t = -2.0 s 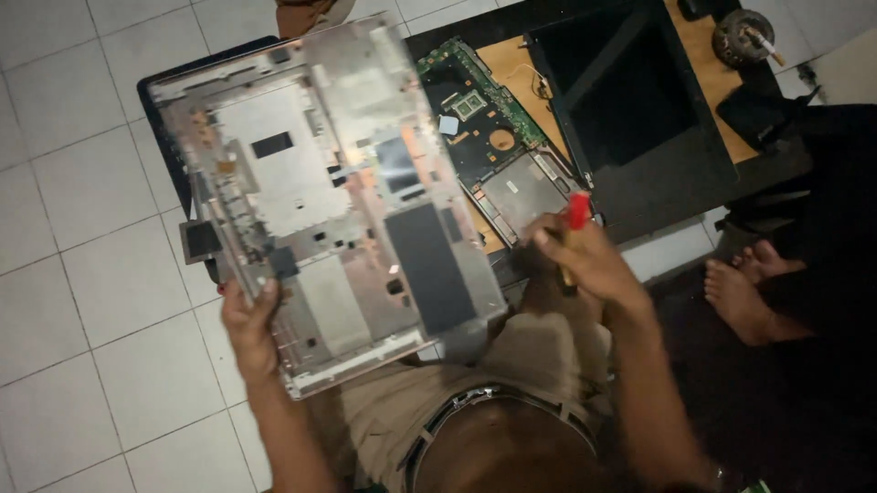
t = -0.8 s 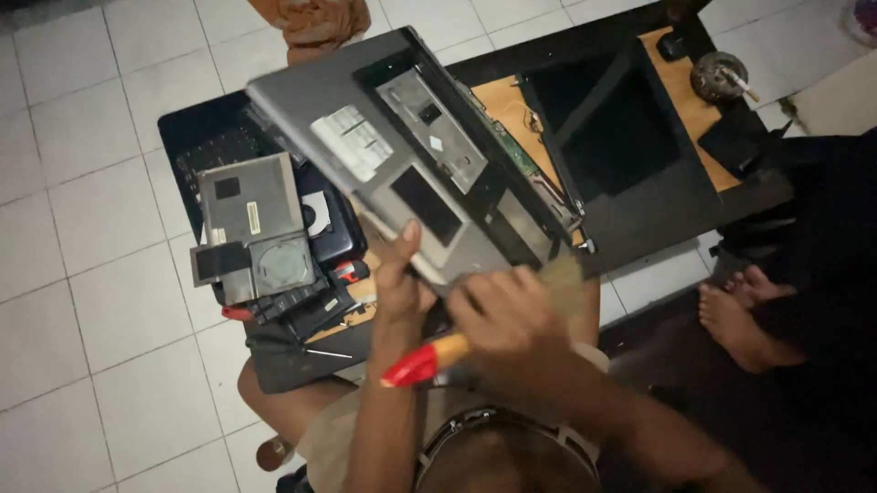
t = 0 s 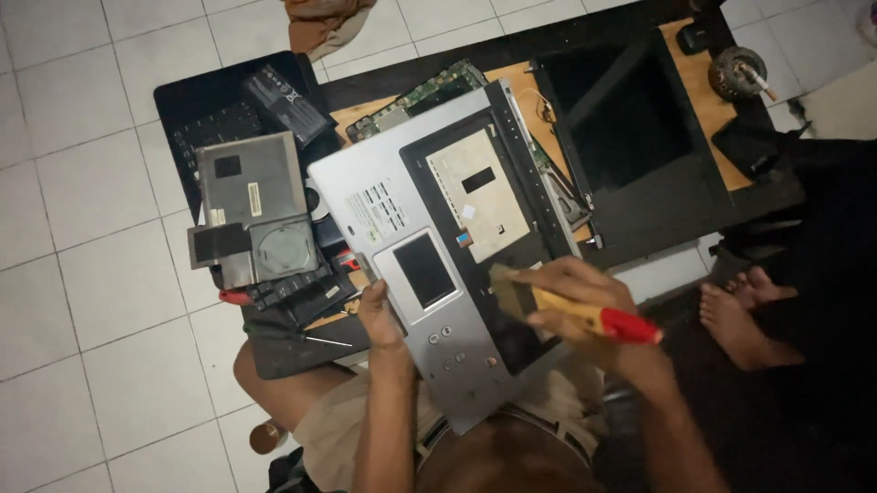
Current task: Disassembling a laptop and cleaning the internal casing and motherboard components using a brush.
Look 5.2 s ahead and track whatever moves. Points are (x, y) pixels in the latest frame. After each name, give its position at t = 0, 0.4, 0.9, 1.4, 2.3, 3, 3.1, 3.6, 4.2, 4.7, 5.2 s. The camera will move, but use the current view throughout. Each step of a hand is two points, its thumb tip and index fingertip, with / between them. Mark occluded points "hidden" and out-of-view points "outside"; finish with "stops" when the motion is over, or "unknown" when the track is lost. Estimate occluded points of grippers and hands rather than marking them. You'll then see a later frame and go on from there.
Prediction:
silver laptop top case with touchpad: (452, 246) (461, 262) (490, 291) (501, 308) (456, 197) (417, 191) (416, 198) (447, 236) (464, 266) (484, 305) (476, 299)
paintbrush with yellow and red handle: (569, 310) (571, 323) (569, 240) (617, 205) (523, 339) (674, 280) (683, 283) (619, 238) (615, 280) (643, 166) (605, 223)
left hand: (387, 280)/(402, 252) (386, 299)/(408, 269) (415, 328)/(429, 303) (432, 336)/(442, 334) (362, 233)/(403, 197) (309, 229)/(355, 182) (302, 237)/(338, 195) (340, 255)/(382, 222) (358, 265)/(402, 237) (380, 288)/(432, 274) (380, 283)/(434, 269)
right hand: (531, 317)/(527, 280) (531, 322)/(521, 297) (540, 215)/(556, 183) (559, 189)/(565, 161) (498, 350)/(492, 325) (627, 276)/(600, 283) (653, 269)/(620, 295) (571, 238)/(567, 217) (571, 294)/(563, 265) (588, 163)/(592, 140) (562, 202)/(558, 181)

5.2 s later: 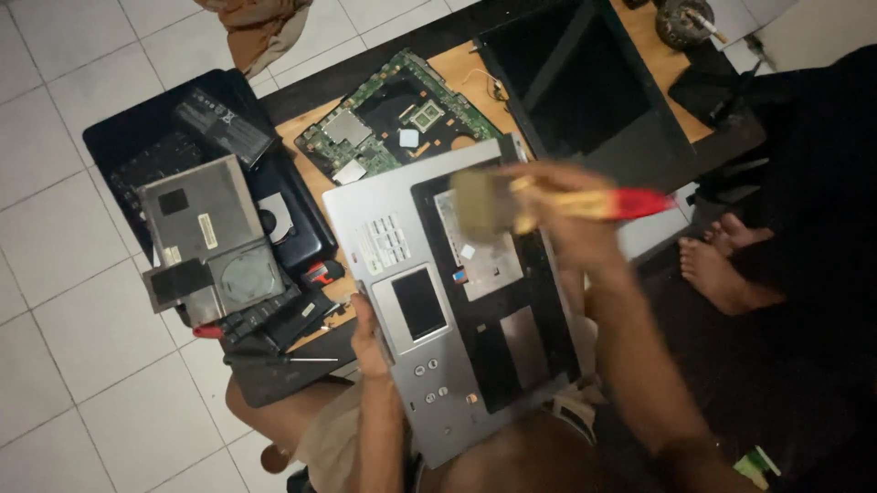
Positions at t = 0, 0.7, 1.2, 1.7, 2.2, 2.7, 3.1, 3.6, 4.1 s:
silver laptop top case with touchpad: (449, 294) (447, 298) (392, 291) (353, 284) (349, 272) (352, 193) (356, 161) (256, 190) (141, 255)
paintbrush with yellow and red handle: (559, 203) (585, 264) (632, 230) (559, 268) (543, 271) (628, 177) (499, 262) (557, 240) (594, 240)
left hand: (350, 295)/(402, 272) (351, 304)/(398, 276) (292, 332)/(324, 289) (222, 338)/(262, 296) (293, 351)/(296, 329) (351, 289)/(335, 265) (358, 252)/(365, 236) (268, 291)/(263, 275) (7, 295)/(67, 269)
right hand: (512, 188)/(506, 167) (555, 259)/(554, 242) (580, 228)/(570, 226) (525, 297)/(519, 280) (512, 296)/(504, 280) (597, 155)/(584, 121) (428, 323)/(414, 289) (514, 231)/(517, 219) (564, 223)/(559, 207)

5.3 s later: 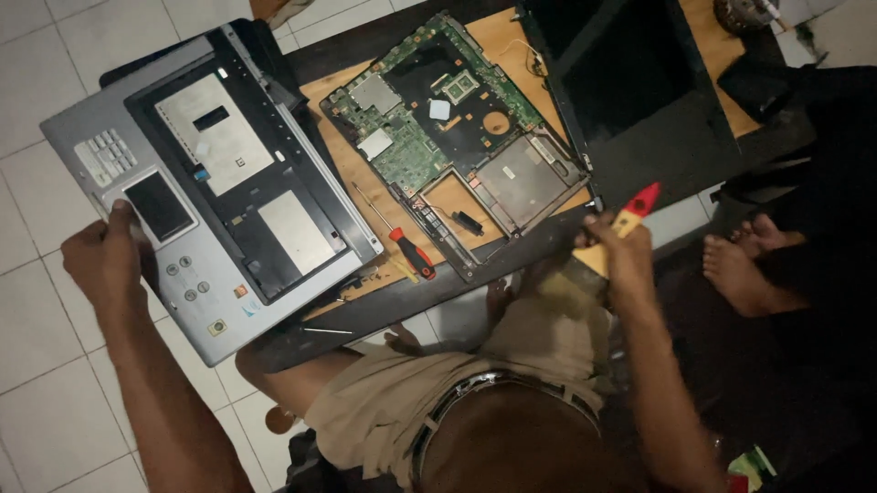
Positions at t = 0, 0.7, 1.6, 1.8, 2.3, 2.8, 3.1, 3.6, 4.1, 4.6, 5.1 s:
paintbrush with yellow and red handle: (612, 237) (571, 242) (569, 237) (569, 234) (534, 242) (532, 246) (528, 246) (548, 241) (568, 239) (528, 246) (459, 246)
small black wired laptop component: (467, 223) (467, 223) (474, 219) (475, 219) (463, 235) (450, 244) (456, 247) hidden hidden hidden hidden
left hand: (122, 206)/(112, 251) (81, 226)/(85, 237) (457, 230)/(461, 209) (456, 223)/(463, 208) (441, 244)/(451, 237) (433, 242)/(448, 235) (437, 244)/(451, 234) (461, 249)/(465, 246) (500, 302)/(500, 295) (547, 307)/(517, 250) (477, 294)/(458, 254)
right hand: (586, 219)/(592, 229) (547, 229)/(541, 227) (539, 234)/(541, 240) (545, 232)/(544, 238) (509, 236)/(514, 240) (505, 243)/(513, 251) (506, 243)/(516, 249) (519, 235)/(526, 254) (544, 228)/(547, 241) (520, 257)/(522, 249) (516, 251)/(519, 271)

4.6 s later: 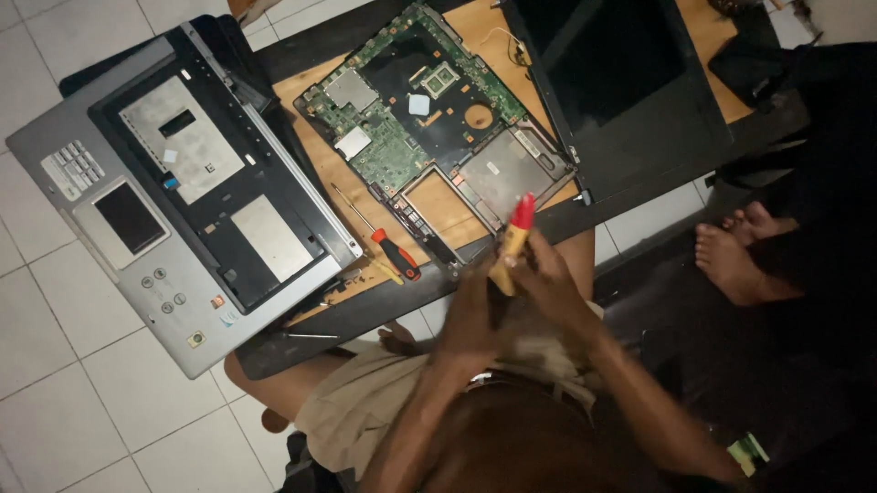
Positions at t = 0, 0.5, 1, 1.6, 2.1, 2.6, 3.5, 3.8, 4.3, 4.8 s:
paintbrush with yellow and red handle: (511, 249) (442, 250) (450, 263) (536, 250) (524, 259) (526, 253) (456, 241) (469, 246) (454, 216) (458, 222)
left hand: (531, 312)/(500, 253) (461, 298)/(441, 257) (486, 306)/(447, 273) (449, 280)/(441, 251) (432, 259)/(430, 235) (457, 269)/(424, 233) (448, 284)/(415, 241) (458, 288)/(414, 238) stops
right hand: (502, 262)/(505, 252) (500, 253)/(505, 273) (493, 268)/(497, 283) (511, 270)/(510, 246) (495, 280)/(499, 263) (505, 263)/(509, 251) (436, 246)/(438, 226) (451, 248)/(448, 231) (442, 223)/(446, 221) (447, 231)/(450, 226)

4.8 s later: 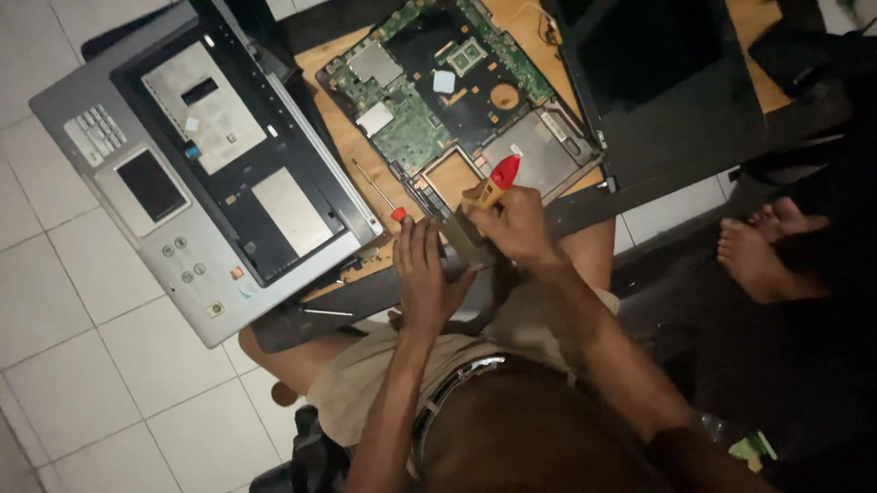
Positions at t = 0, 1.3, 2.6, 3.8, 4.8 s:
paintbrush with yellow and red handle: (481, 205) (607, 134) (530, 182) (554, 154) (610, 198)
left hand: (478, 270)/(438, 220) (487, 268)/(457, 240) (482, 269)/(458, 244) (481, 269)/(456, 244) (471, 264)/(438, 233)
right hand: (469, 215)/(472, 210) (576, 133)/(593, 113) (510, 183)/(511, 169) (517, 157)/(524, 124) (609, 189)/(612, 205)

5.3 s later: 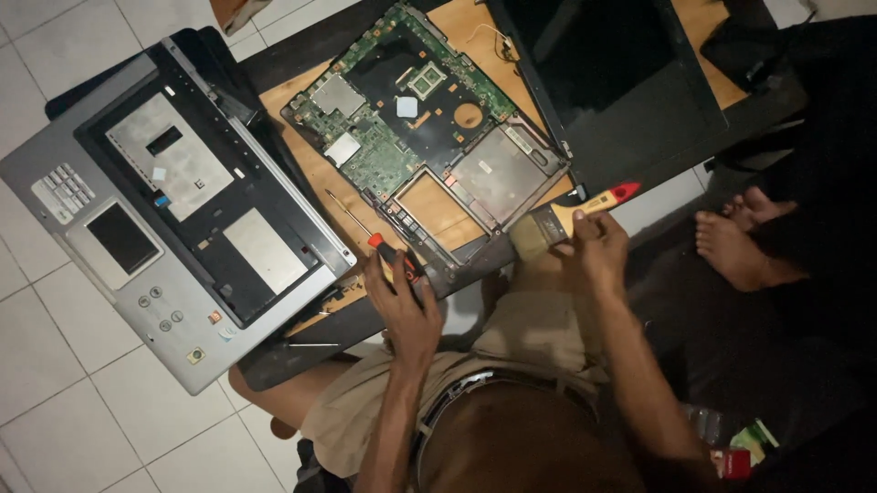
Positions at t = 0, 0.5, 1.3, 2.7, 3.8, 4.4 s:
paintbrush with yellow and red handle: (569, 216) (561, 223) (560, 224) (548, 226) stops
screwdriver with orange and black handle: (375, 241) (375, 240) (371, 239) (514, 137) (588, 144) (593, 276)
left hand: (422, 276)/(401, 250) (419, 271)/(400, 250) (405, 272)/(378, 252) (506, 285)/(485, 237) (486, 275)/(478, 236) (479, 255)/(478, 226)
right hand: (578, 210)/(575, 221) (566, 221)/(563, 237) (555, 227)/(559, 243) (541, 128)/(545, 109) (626, 139)/(642, 128) (582, 226)/(578, 205)

